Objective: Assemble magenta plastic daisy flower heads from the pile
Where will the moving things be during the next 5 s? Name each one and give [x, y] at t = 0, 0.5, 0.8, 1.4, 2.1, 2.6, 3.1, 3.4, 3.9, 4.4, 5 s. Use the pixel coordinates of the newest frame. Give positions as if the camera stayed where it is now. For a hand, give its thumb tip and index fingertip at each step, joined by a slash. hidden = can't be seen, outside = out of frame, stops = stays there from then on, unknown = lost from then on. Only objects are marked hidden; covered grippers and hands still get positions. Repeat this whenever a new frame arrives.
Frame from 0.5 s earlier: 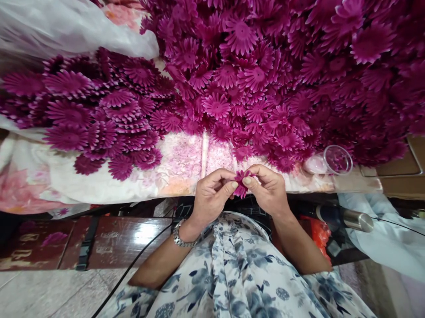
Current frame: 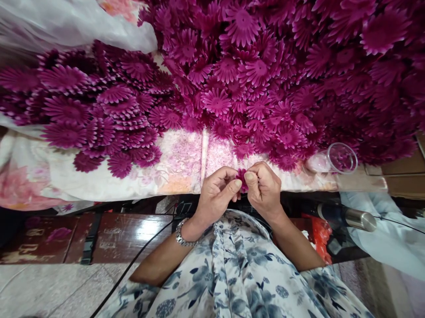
magenta plastic daisy petal stack: [242, 180] [237, 181] [235, 181] [239, 175] [238, 177] [243, 177] [238, 180] [238, 185] [240, 189] [239, 177] hidden
left hand: [241, 181]/[239, 183] [241, 182]/[238, 183] [241, 185]/[238, 190] [239, 181]/[233, 182] [239, 185]/[239, 191] [235, 187]/[241, 182] [239, 182]/[236, 183] [241, 182]/[236, 188] [240, 187]/[233, 190] [234, 181]/[232, 181] [223, 175]/[224, 176]
right hand: [247, 173]/[246, 180] [245, 179]/[242, 179] [246, 178]/[240, 180] [319, 118]/[320, 109] [239, 182]/[242, 173] [246, 177]/[250, 184] [241, 177]/[243, 172] [244, 179]/[242, 181] [317, 132]/[306, 136] [236, 182]/[239, 177] [304, 112]/[327, 89]

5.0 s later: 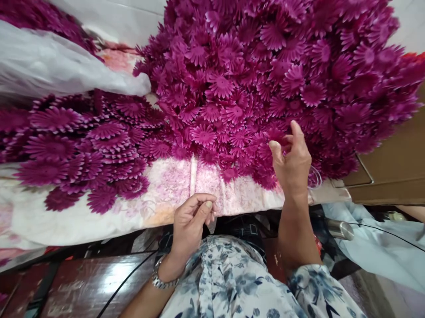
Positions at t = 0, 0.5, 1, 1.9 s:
left hand: [212, 202]/[214, 202] [190, 205]/[194, 204] [70, 194]/[82, 186] [142, 164]/[144, 137]
right hand: [273, 145]/[286, 129] [257, 154]/[260, 142] [265, 158]/[264, 145] [223, 189]/[214, 185]

